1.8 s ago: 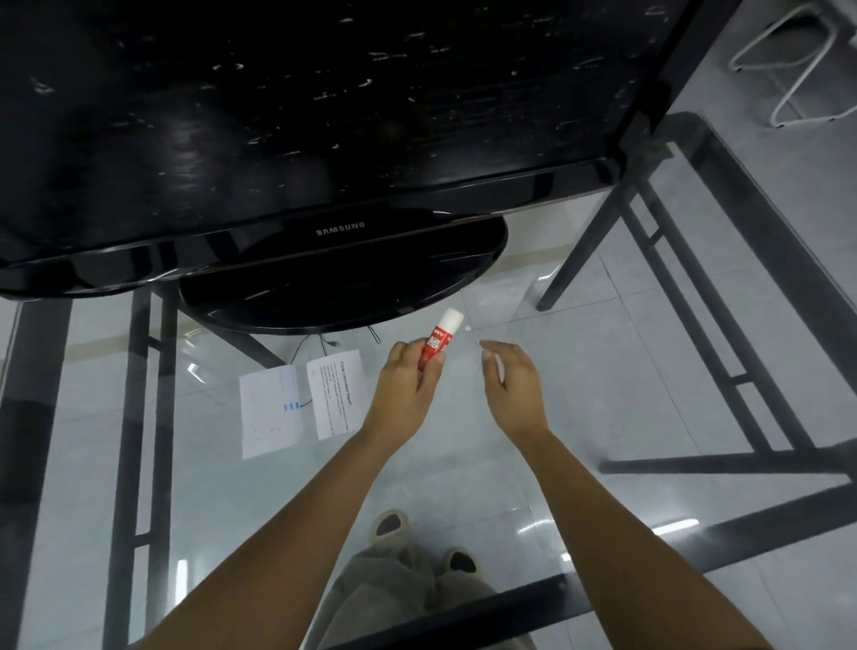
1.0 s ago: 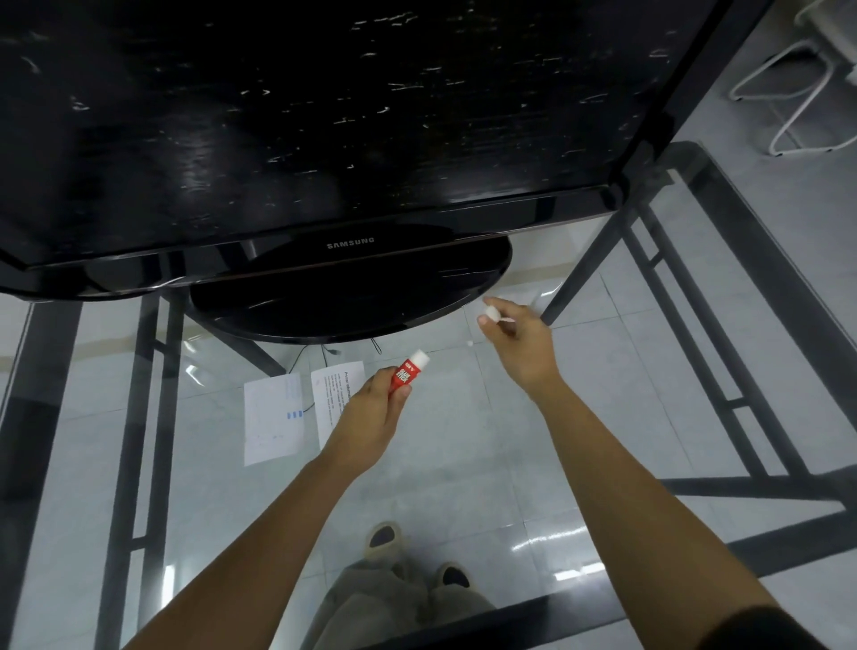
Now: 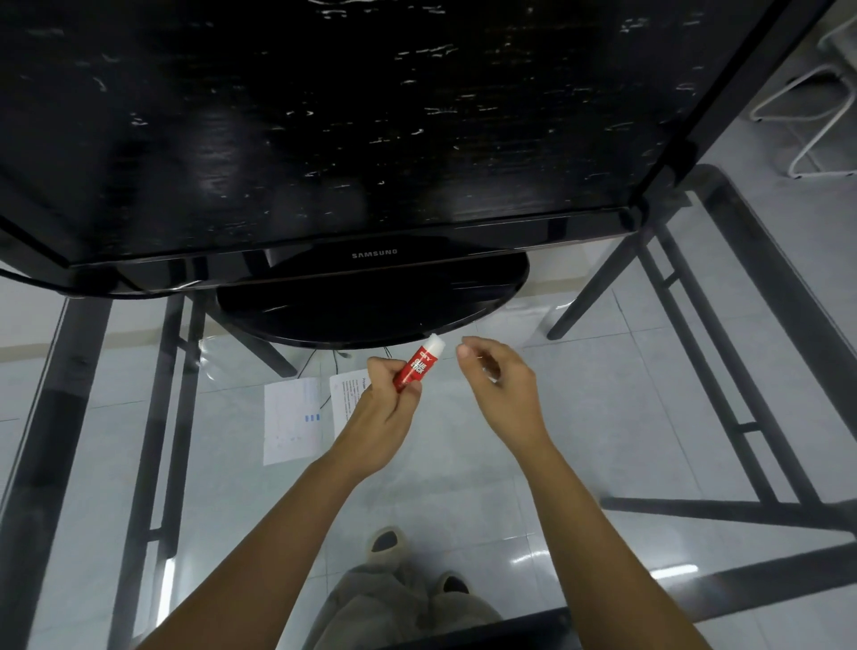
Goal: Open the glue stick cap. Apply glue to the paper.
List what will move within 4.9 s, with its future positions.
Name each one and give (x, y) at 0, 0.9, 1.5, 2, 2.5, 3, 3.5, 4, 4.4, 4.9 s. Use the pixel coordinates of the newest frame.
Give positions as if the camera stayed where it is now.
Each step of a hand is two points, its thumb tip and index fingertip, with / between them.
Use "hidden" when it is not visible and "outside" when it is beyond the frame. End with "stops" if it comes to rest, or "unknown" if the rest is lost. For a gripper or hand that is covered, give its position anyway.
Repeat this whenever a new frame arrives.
red and white glue stick: (418, 365) (404, 396) (404, 395) (403, 389) (401, 388) (400, 385) (395, 386) (391, 389) (334, 387) (271, 420)
paper with black printed text: (348, 399) (348, 399) (348, 399) (348, 399) (348, 399) (348, 399) (348, 399) (348, 399) (348, 399) (356, 416)
left hand: (418, 380)/(415, 376) (395, 421)/(381, 407) (392, 426)/(381, 415) (379, 414)/(382, 401) (366, 410)/(374, 396) (384, 411)/(368, 384) (385, 417)/(365, 397) (374, 422)/(359, 399) (315, 416)/(314, 399) (255, 445)/(251, 431)
right hand: (457, 351)/(457, 342) (410, 379)/(406, 386) (410, 379)/(406, 393) (409, 376)/(405, 380) (407, 374)/(404, 382) (407, 373)/(402, 376) (399, 377)/(397, 380) (395, 378)/(392, 382) (373, 397)/(392, 355) (373, 430)/(377, 386)

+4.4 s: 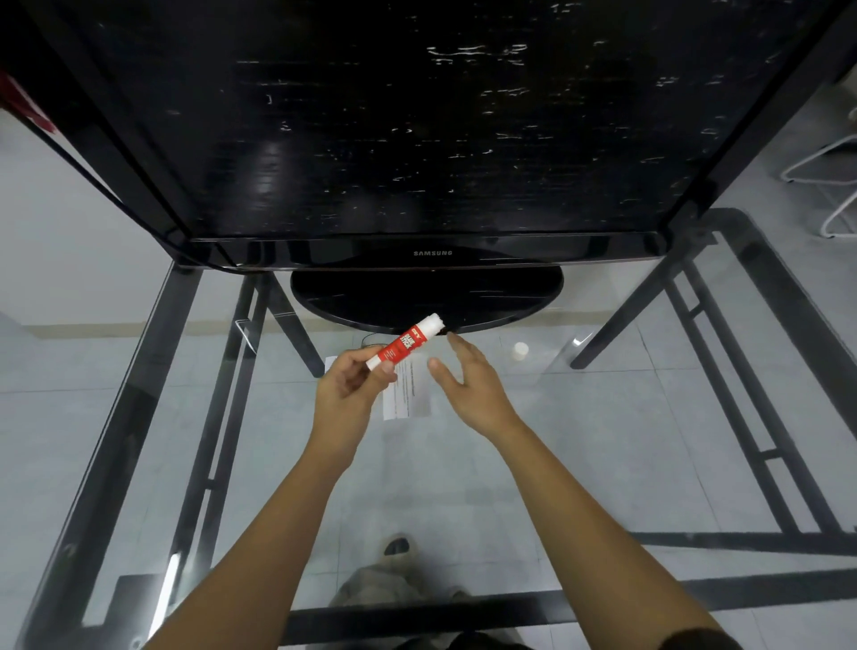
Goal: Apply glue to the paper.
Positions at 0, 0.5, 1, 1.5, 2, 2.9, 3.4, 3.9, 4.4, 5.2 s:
red and white glue stick: (404, 343) (348, 367) (406, 429) (396, 423) (419, 442) (424, 434) (435, 441) (432, 416) (431, 402) (445, 402)
paper with black printed text: (407, 389) (400, 384) (452, 441) (450, 430) stops
left hand: (387, 364)/(386, 352) (334, 385)/(331, 375) (390, 435)/(389, 423) (398, 416)/(389, 408) (434, 455)/(426, 437) (437, 451)/(430, 432) (446, 454)/(441, 434) (444, 432)/(439, 417) (443, 414)/(436, 401) (455, 413)/(449, 400)
right hand: (428, 363)/(445, 334) (417, 404)/(424, 368) (457, 466)/(465, 424) (458, 454)/(464, 415) (457, 454)/(462, 415) (455, 454)/(461, 414) (455, 453)/(462, 415) (455, 453)/(462, 415) (455, 454)/(462, 414) (455, 455)/(463, 422)

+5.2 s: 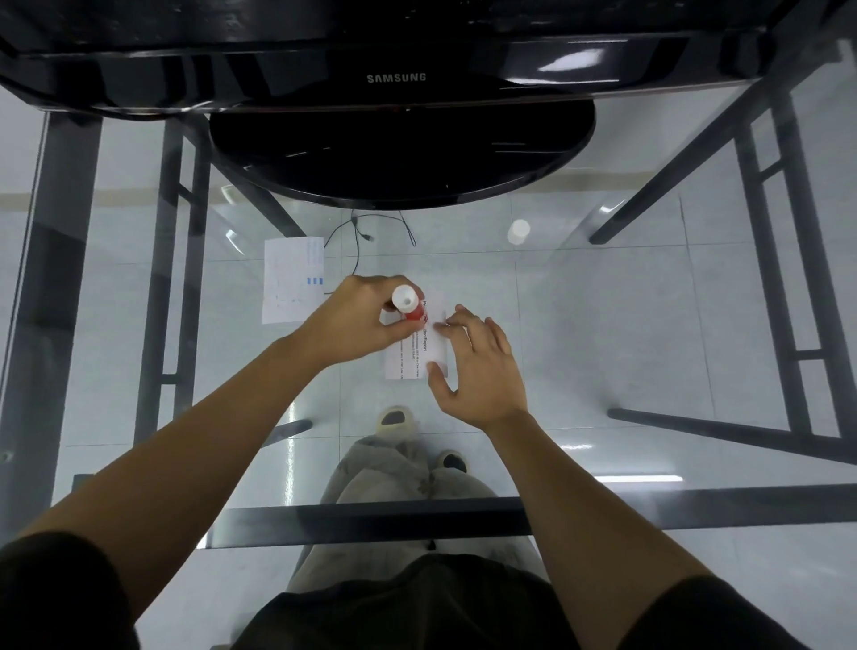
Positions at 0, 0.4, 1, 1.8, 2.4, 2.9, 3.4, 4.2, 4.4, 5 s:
red and white glue stick: (410, 304) (416, 290) (435, 292) (408, 311) (408, 328) (406, 322) (411, 361) (415, 356) (403, 323) (426, 334)
left hand: (421, 318)/(415, 300) (426, 302)/(419, 288) (443, 306)/(438, 289) (419, 328)/(415, 315) (418, 342)/(416, 325) (420, 340)/(414, 327) (414, 378)/(414, 358) (419, 373)/(421, 354) (419, 348)/(418, 330) (435, 348)/(436, 332)
right hand: (425, 364)/(438, 324) (424, 364)/(438, 326) (426, 363)/(440, 327) (426, 364)/(440, 328) (447, 418)/(445, 368) stops

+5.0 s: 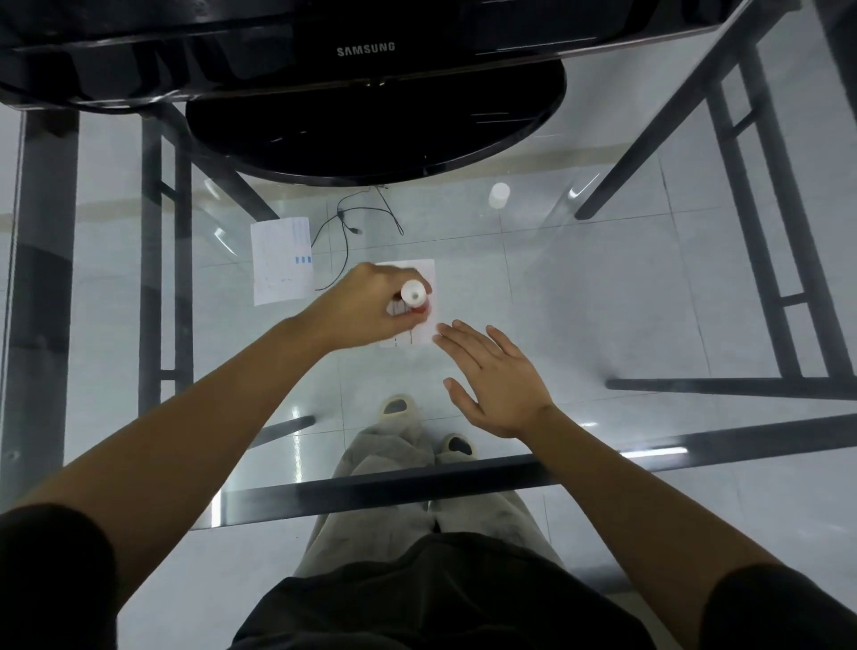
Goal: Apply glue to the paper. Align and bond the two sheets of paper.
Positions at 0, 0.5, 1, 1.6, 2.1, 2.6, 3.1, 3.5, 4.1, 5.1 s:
red and white glue stick: (415, 296) (424, 268) (427, 239) (388, 297) (445, 186) (465, 184) stops
paper with black printed text: (408, 308) (408, 308) (408, 308) (408, 308) (408, 308) (408, 308) (408, 308) (408, 308) (410, 301) (419, 258)
paper with blue marks: (283, 260) (283, 260) (283, 260) (283, 260) (283, 260) (283, 260) (258, 238) (300, 281) (322, 305) (299, 315)
left hand: (425, 311)/(424, 295) (434, 285)/(431, 266) (436, 262)/(430, 247) (400, 302)/(380, 295) (447, 199)/(441, 180) (474, 202)/(459, 177) (316, 250)/(315, 212) (312, 324)/(304, 293) (333, 332)/(331, 297) (357, 266)/(363, 270)
right hand: (446, 376)/(440, 334) (446, 376)/(441, 334) (445, 376)/(440, 333) (432, 348)/(434, 322) (484, 265)/(517, 224) (483, 266)/(516, 226) (456, 285)/(493, 242) (397, 323)/(450, 286) (411, 327)/(453, 275) (423, 297)/(429, 267)

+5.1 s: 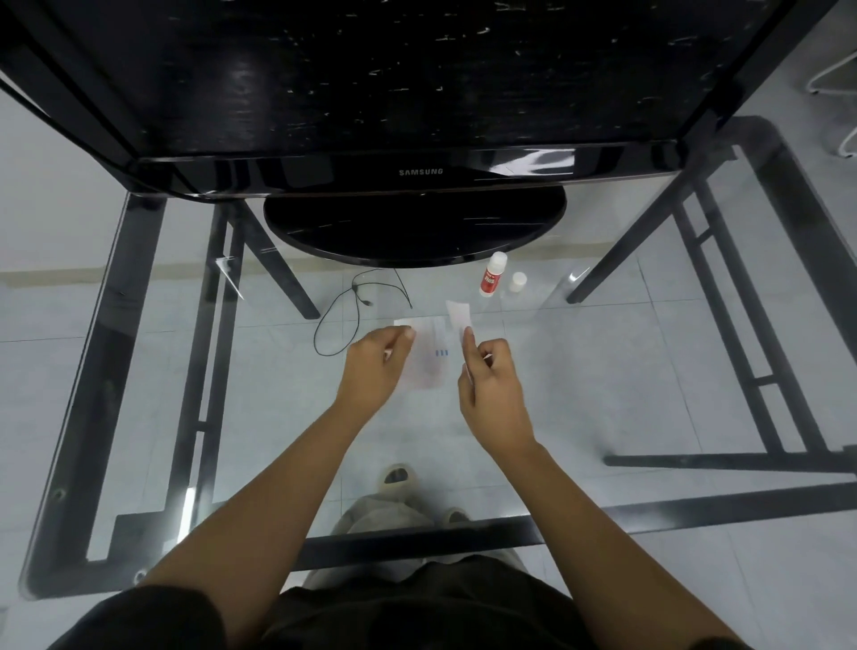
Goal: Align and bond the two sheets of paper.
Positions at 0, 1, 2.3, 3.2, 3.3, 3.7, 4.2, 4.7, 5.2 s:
paper with black printed text: (461, 328) (432, 339) (422, 352) stops
left hand: (408, 332)/(409, 336) (406, 318)/(410, 321) (393, 331)/(395, 340) (397, 341)/(393, 326) (394, 347)/(398, 328) (401, 347)/(399, 330) (405, 361)/(397, 320) (413, 383)/(401, 322) (410, 385)/(406, 334)
right hand: (462, 360)/(466, 336) (449, 342)/(469, 316) (447, 333)/(449, 326) (444, 371)/(439, 327) (446, 371)/(440, 329) (441, 351)/(436, 321) (432, 362)/(438, 318) (425, 382)/(437, 318) (424, 381)/(441, 318)

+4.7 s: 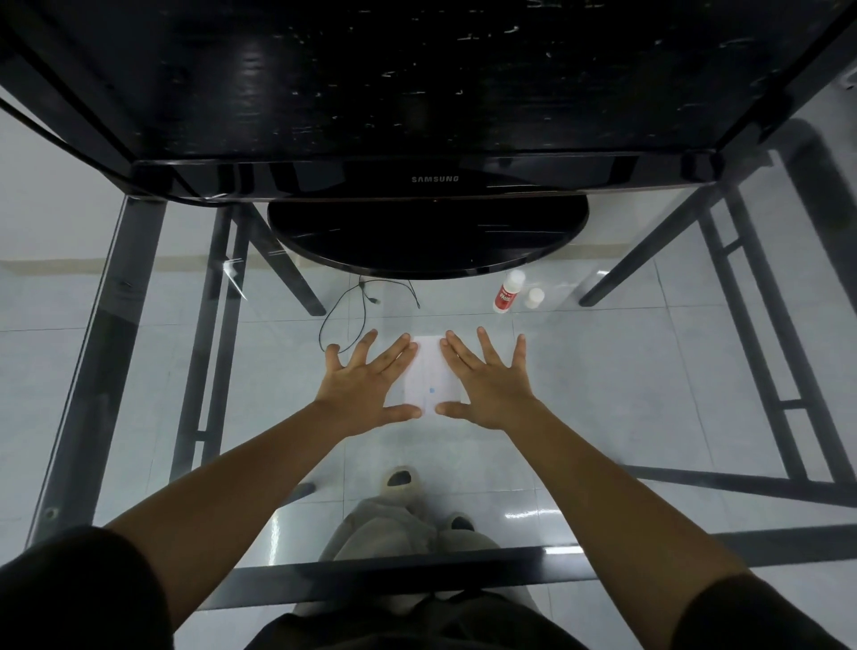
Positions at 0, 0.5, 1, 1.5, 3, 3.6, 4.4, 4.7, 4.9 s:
left hand: (421, 408)/(409, 339) (417, 410)/(414, 353) (409, 365)/(427, 333) (414, 378)/(427, 342) (415, 423)/(431, 384) (414, 374)/(414, 335) (416, 388)/(413, 349) stops
right hand: (433, 403)/(447, 334) (432, 403)/(452, 335) (435, 401)/(452, 336) (433, 402)/(451, 336) (435, 401)/(452, 336) (434, 402)/(452, 336) (440, 402)/(456, 341) (436, 416)/(433, 369) (441, 423)/(440, 376)

